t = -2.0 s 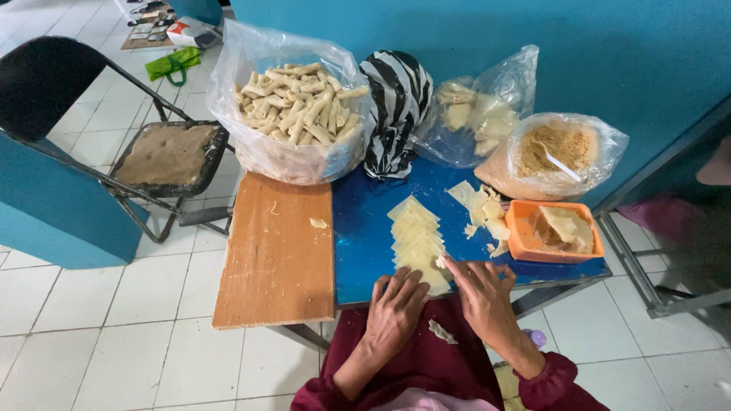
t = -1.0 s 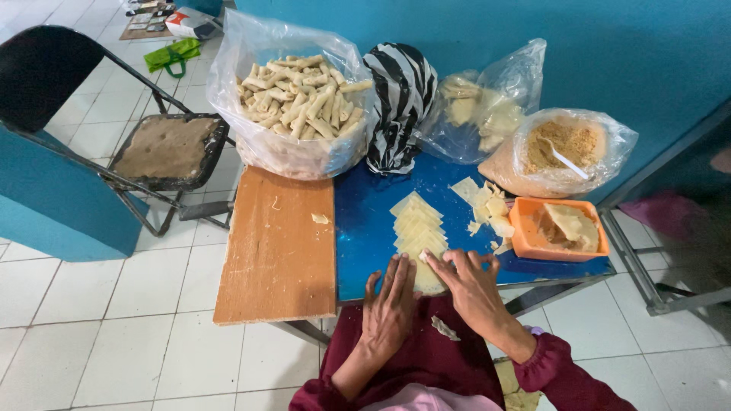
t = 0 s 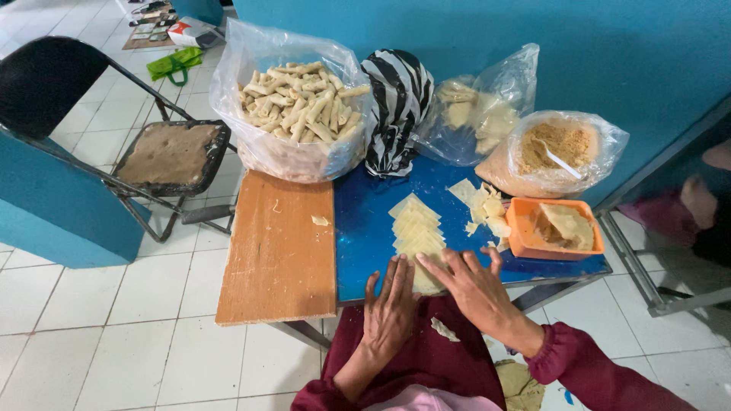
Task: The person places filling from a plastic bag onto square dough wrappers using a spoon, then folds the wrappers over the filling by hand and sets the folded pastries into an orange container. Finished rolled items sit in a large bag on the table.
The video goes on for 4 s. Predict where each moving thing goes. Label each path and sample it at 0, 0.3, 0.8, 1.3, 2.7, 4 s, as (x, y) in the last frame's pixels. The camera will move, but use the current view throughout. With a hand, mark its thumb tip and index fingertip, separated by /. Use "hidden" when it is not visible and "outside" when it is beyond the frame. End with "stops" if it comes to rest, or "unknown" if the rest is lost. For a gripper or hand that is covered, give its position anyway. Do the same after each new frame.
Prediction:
left hand: (416, 294)/(408, 262) (420, 288)/(409, 264) (425, 272)/(407, 238) (423, 271)/(405, 238) (417, 264)/(403, 238) (407, 270)/(400, 257)
right hand: (459, 273)/(421, 256) (462, 271)/(418, 252) (461, 251)/(419, 231) (441, 244)/(409, 228) (508, 276)/(522, 243) (584, 181)/(582, 172)

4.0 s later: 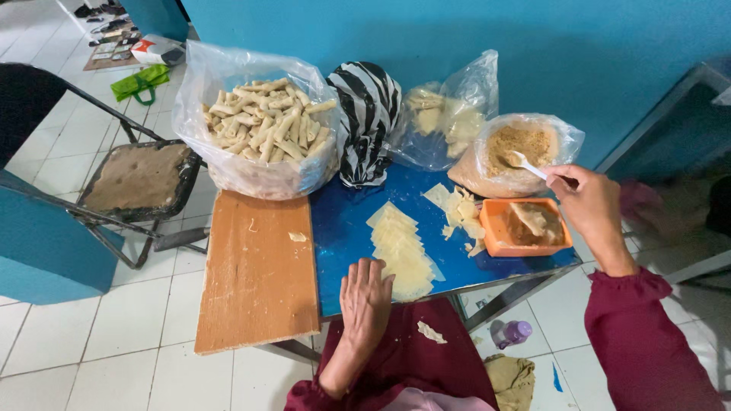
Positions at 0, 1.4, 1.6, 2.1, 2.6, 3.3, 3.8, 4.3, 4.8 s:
white plastic spoon: (530, 167) (421, 289) (449, 259) (519, 167) stops
left hand: (390, 278)/(382, 266) (391, 290)/(387, 288) (395, 288)/(391, 284) (406, 308)/(400, 287) (400, 303)/(402, 290) (393, 287)/(401, 281) (397, 282)/(399, 283) (397, 276)/(397, 275) (400, 279)/(397, 273)
right hand: (551, 177)/(549, 169) (467, 311)/(450, 292) (482, 279)/(474, 264) (508, 192)/(509, 174) (427, 311)/(431, 288) (417, 287)/(414, 275) (411, 291)/(412, 282) (409, 286)/(409, 276) (428, 292)/(410, 268)

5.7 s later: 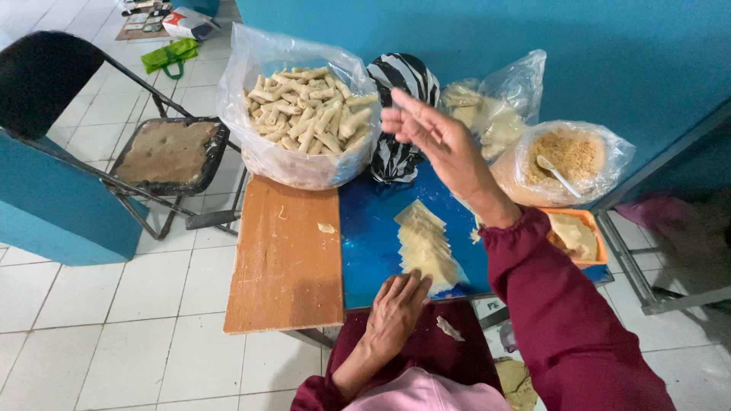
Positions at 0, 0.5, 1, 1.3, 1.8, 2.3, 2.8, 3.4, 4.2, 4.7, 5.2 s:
white plastic spoon: (556, 174) (551, 171) (547, 162) (552, 164) (487, 232) (438, 277) (504, 237) (557, 177) stops
left hand: (427, 300)/(429, 275) (427, 299)/(428, 275) (425, 298)/(426, 276) (425, 300)/(426, 276) (408, 285)/(398, 275) (407, 280)/(404, 278) (415, 276)/(410, 275) (414, 283)/(414, 274) (424, 292)/(420, 267) (417, 271)/(417, 273) (423, 274)/(416, 274)
right hand: (413, 128)/(404, 95) (564, 189)/(577, 180) (564, 173)/(562, 168) (568, 178)/(568, 170) (514, 251)/(506, 240) (466, 295)/(461, 281) (528, 260)/(530, 250) (463, 275)/(465, 264) (443, 289)/(440, 277) (440, 271)/(437, 262) (432, 281)/(433, 271)

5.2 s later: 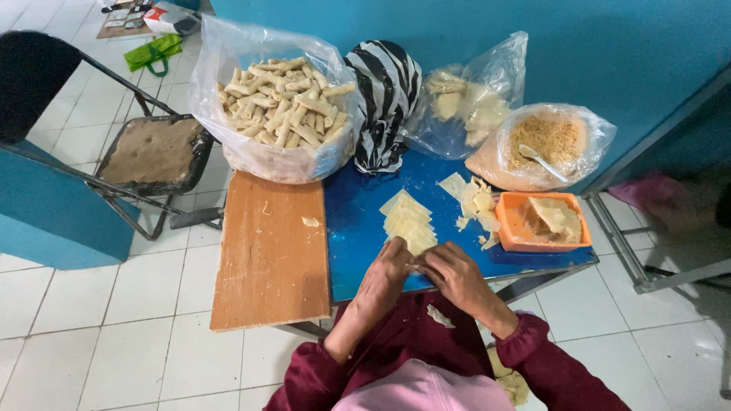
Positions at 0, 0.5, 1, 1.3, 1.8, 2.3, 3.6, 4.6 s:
white plastic spoon: (541, 161) (541, 161) (541, 161) (541, 161) (541, 161) (541, 161) (555, 152) (474, 216)
pale dough wrapper: (416, 264) (415, 264) (415, 263) (415, 252) (409, 236) (331, 130) stops
left hand: (412, 264)/(405, 264) (405, 257)/(407, 257) (409, 259)/(409, 256) (409, 275)/(408, 258) (417, 280)/(418, 257) (420, 279)/(420, 254) (419, 281)/(421, 256) (399, 268)/(388, 254)
right hand: (422, 270)/(422, 260) (419, 263)/(419, 254) (436, 274)/(421, 251) (437, 258)/(415, 231) (419, 244)/(405, 225) (399, 118)/(386, 86) (572, 172)/(571, 162) (499, 225)/(491, 216)

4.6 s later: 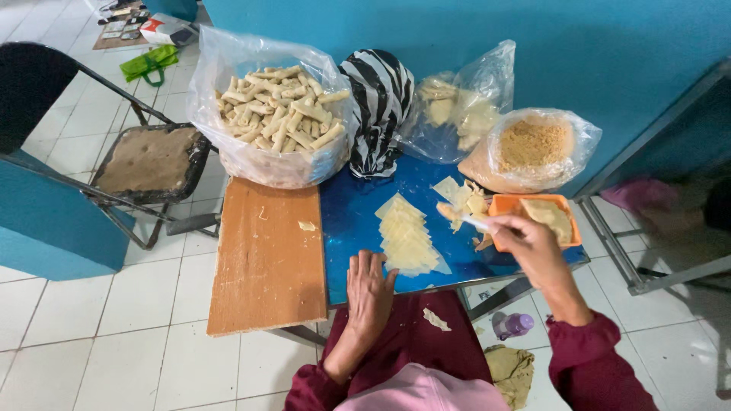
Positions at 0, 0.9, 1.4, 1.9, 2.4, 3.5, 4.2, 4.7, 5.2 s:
white plastic spoon: (468, 219) (429, 256) (442, 240) (527, 157) stops
left hand: (395, 272)/(384, 258) (383, 274)/(409, 252) (393, 271)/(381, 260) (391, 264)/(390, 263) (390, 265)/(389, 266) (403, 267)/(400, 250) (402, 251)/(404, 253) (406, 256)/(407, 254) (403, 248)/(404, 249)
right hand: (492, 228)/(485, 219) (451, 256)/(449, 252) (469, 250)/(465, 241) (536, 161)/(539, 149) (437, 265)/(443, 258) (427, 273)/(426, 262) (422, 259)/(417, 252) stops

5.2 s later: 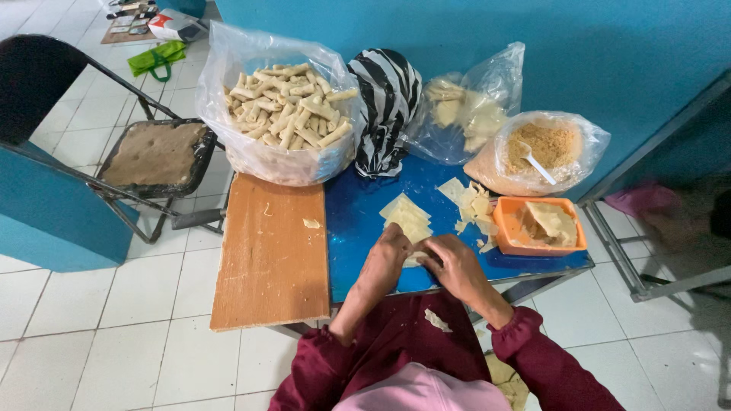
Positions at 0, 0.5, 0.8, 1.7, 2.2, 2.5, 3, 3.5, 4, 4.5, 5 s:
white plastic spoon: (536, 164) (536, 164) (536, 164) (536, 164) (534, 163) (536, 167) (524, 182) (432, 252) (436, 253) (563, 156) (565, 159)
left hand: (406, 249)/(407, 249) (410, 254)/(408, 248) (407, 265)/(405, 243) (410, 277)/(413, 257) (401, 268)/(395, 253) (397, 264)/(391, 260) (396, 263)/(392, 254) (399, 259)/(392, 245) (407, 259)/(400, 243) (411, 269)/(409, 248) (414, 271)/(410, 245)
right hand: (420, 259)/(421, 248) (429, 258)/(421, 248) (432, 263)/(418, 243) (425, 139)/(425, 95) (542, 178)/(549, 171) (555, 177)/(556, 174) (548, 201)/(546, 191) (456, 258)/(455, 253) (469, 264)/(465, 256) (576, 165)/(579, 156) (439, 259)/(446, 253)

